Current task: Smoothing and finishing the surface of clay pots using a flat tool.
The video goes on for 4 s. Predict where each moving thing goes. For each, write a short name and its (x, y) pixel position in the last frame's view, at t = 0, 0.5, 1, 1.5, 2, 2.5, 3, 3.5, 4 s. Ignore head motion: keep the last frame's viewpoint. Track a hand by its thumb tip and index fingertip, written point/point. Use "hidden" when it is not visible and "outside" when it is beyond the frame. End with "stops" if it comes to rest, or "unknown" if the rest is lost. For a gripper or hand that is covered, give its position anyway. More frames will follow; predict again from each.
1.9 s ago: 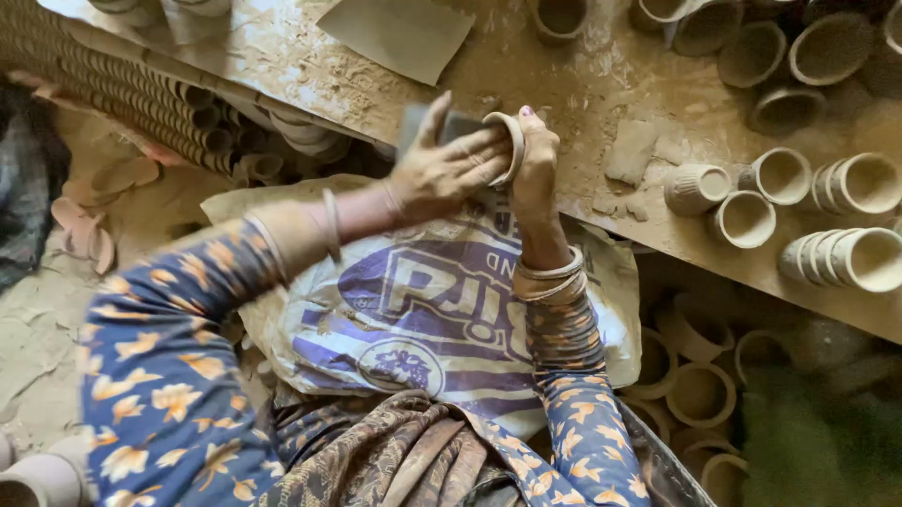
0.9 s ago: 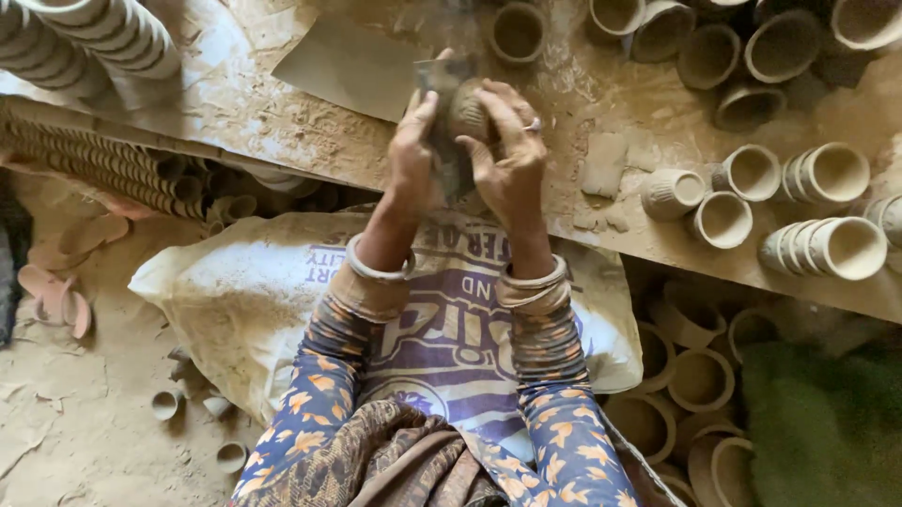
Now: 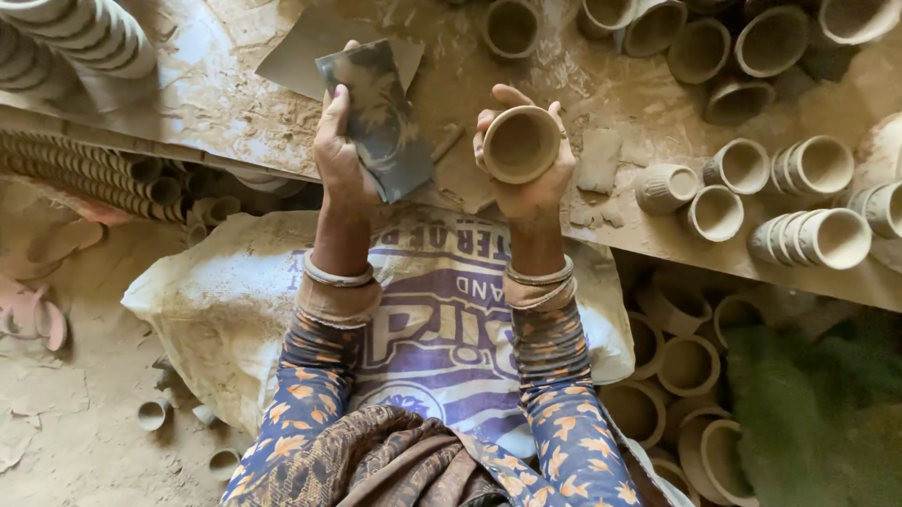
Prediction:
dark sandpaper piece: (378, 120) (366, 121) (428, 141) (477, 172) (466, 149) (460, 156) (403, 91) (442, 111) (480, 138)
small ribbed clay cup: (520, 144) (500, 125) (512, 127) (526, 135) (514, 138) (517, 143) (533, 136) (534, 140) (518, 146)
left hand: (340, 87)/(351, 44) (326, 91)/(337, 45) (401, 124)/(419, 79) (497, 193)/(505, 148) (482, 162)/(493, 120) (492, 169)/(495, 129) (399, 133)/(393, 75) (432, 150)/(437, 100) (471, 147)/(475, 106)
right hand: (562, 105)/(499, 91) (548, 104)/(509, 78) (553, 124)/(525, 81) (564, 119)/(520, 103) (530, 127)/(515, 115) (517, 128)/(517, 117) (564, 120)/(528, 105) (574, 118)/(542, 105) (504, 132)/(515, 114)

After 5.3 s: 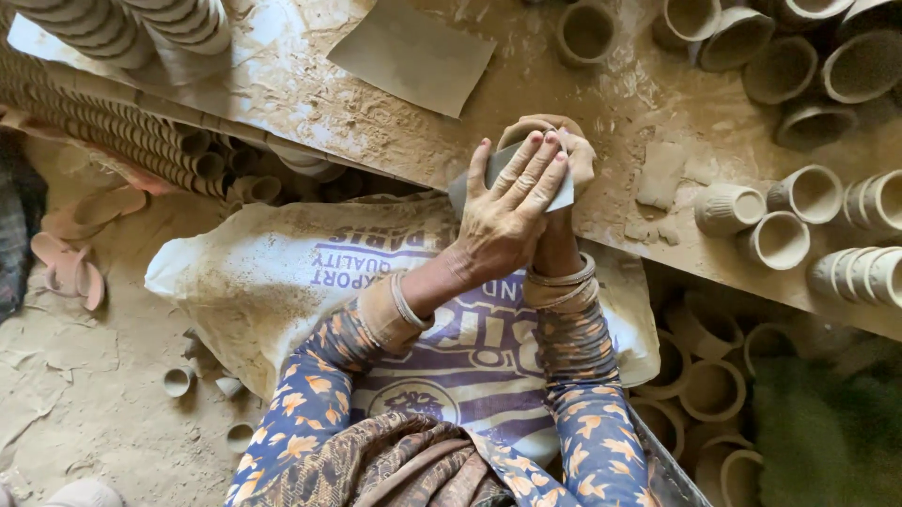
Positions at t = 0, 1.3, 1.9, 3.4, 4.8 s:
dark sandpaper piece: (510, 180) (507, 166) (509, 122) (437, 114) (524, 155)
small ribbed clay cup: (536, 144) (549, 157) (535, 171) (562, 123) (582, 150)
left hand: (546, 204)/(559, 155) (532, 197)/(547, 147) (494, 145)/(512, 102) (431, 121)/(434, 66) (505, 180)/(523, 134)
right hand: (566, 136)/(530, 130) (566, 145)/(544, 131) (555, 154)/(533, 136) (626, 105)/(552, 92) (650, 134)/(588, 111)

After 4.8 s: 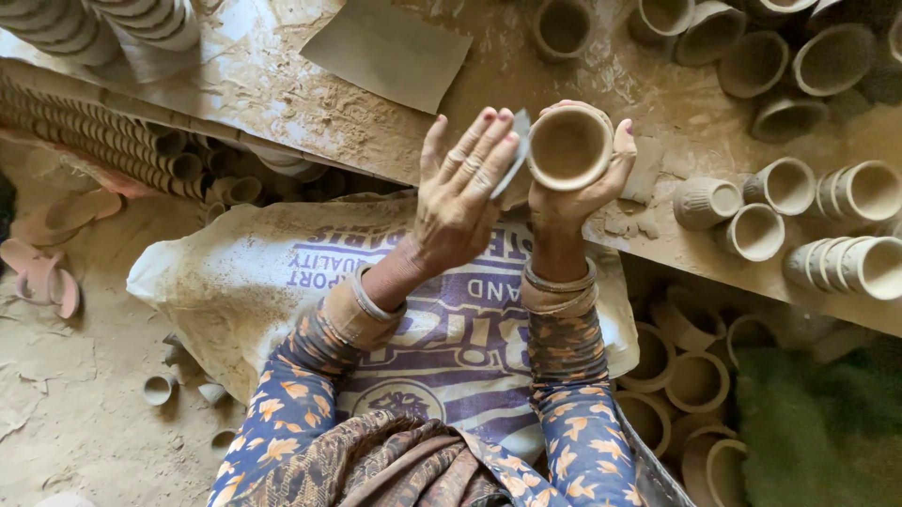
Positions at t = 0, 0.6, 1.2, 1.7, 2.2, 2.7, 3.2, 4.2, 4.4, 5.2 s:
dark sandpaper piece: (512, 152) (505, 154) (490, 125) (508, 169) (497, 110) (446, 119) (460, 142) (459, 141) (461, 139) (448, 134)
small ribbed clay cup: (569, 146) (558, 153) (563, 149) (572, 136) (568, 148) (547, 114) (503, 120) (502, 104) (504, 106) (534, 107)
left hand: (493, 177)/(510, 131) (524, 184)/(533, 137) (468, 142)/(487, 106) (530, 187)/(556, 154) (469, 124)/(494, 88) (439, 123)/(444, 68) (441, 114)/(469, 96) (432, 104)/(461, 90) (434, 103)/(463, 86) (418, 96)/(450, 84)
right hand: (636, 130)/(575, 108) (613, 136)/(574, 121) (629, 135)/(582, 112) (604, 128)/(590, 115) (593, 132)/(570, 114) (603, 103)/(564, 66) (569, 107)/(512, 99) (500, 142)/(503, 121) (510, 140)/(511, 115) (583, 107)/(553, 90)

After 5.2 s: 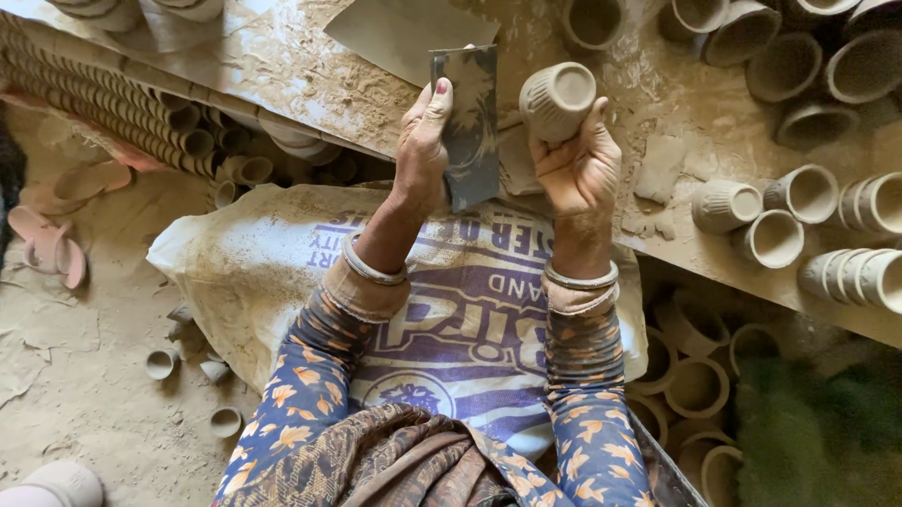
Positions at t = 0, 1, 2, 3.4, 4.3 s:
dark sandpaper piece: (468, 124) (474, 129) (480, 132) (503, 102) (440, 104)
small ribbed clay cup: (557, 101) (522, 101) (530, 100) (518, 132) (490, 129)
left hand: (440, 82)/(473, 71) (451, 90)/(481, 81) (463, 93)/(491, 68) (484, 100)/(507, 61) (406, 79)/(450, 47)
right hand: (608, 104)/(577, 85) (522, 141)/(523, 115) (525, 132)/(533, 108) (511, 169)/(510, 145) (463, 145)/(537, 86)

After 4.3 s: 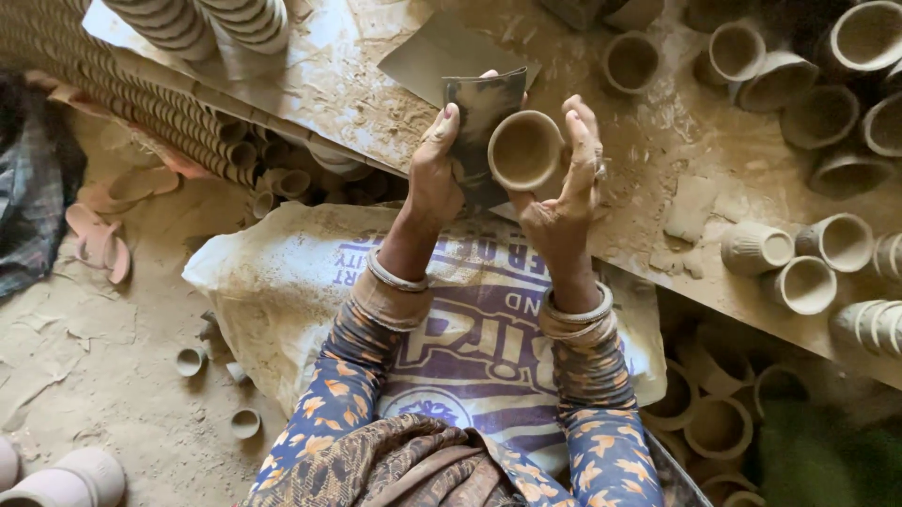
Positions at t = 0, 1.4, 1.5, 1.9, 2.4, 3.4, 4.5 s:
dark sandpaper piece: (479, 127) (333, 114) (330, 112) (332, 109) (389, 109) (455, 111) (458, 110)
small ribbed clay cup: (527, 152) outside outside outside hidden hidden hidden
small ribbed clay cup: (630, 63) (630, 63) (630, 63) (630, 63) (630, 63) (623, 65) (628, 91)
left hand: (451, 103)/(492, 76) (280, 90)/(304, 74) (276, 92)/(299, 76) (275, 87)/(303, 72) (338, 84)/(362, 69) (410, 77)/(445, 57) (411, 78)/(448, 57)
right hand: (499, 165)/(575, 115) outside outside outside (465, 105)/(478, 43) (641, 89)/(632, 81) (646, 127)/(628, 112)

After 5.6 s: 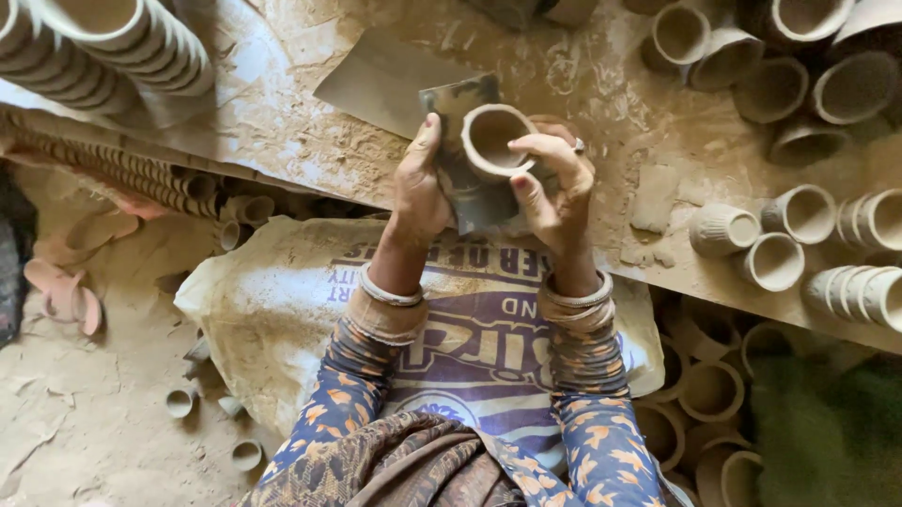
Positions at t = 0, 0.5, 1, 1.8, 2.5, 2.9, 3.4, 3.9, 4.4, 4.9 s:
dark sandpaper piece: (465, 148) (433, 120) (460, 117) (454, 140) (478, 150) (459, 143) (476, 143) (437, 128) (471, 136) (498, 144)
small ribbed clay cup: (499, 141) (463, 172) (481, 153) (543, 126) (520, 135) (519, 128) (526, 125) (466, 147) (502, 136) (529, 128)
left hand: (426, 119)/(458, 101) (393, 111)/(449, 86) (422, 118)/(463, 106) (411, 116)/(442, 95) (462, 139)/(488, 121) (443, 132)/(470, 114) (475, 156)/(471, 100) (430, 154)/(432, 100) (466, 164)/(471, 104) (481, 167)/(478, 116)
right hand: (511, 176)/(520, 137) (455, 209)/(479, 135) (468, 201)/(510, 116) (599, 130)/(568, 105) (524, 164)/(522, 130) (514, 161)/(518, 140) (524, 155)/(525, 134) (473, 182)/(467, 163) (503, 169)/(498, 152) (523, 157)/(530, 134)

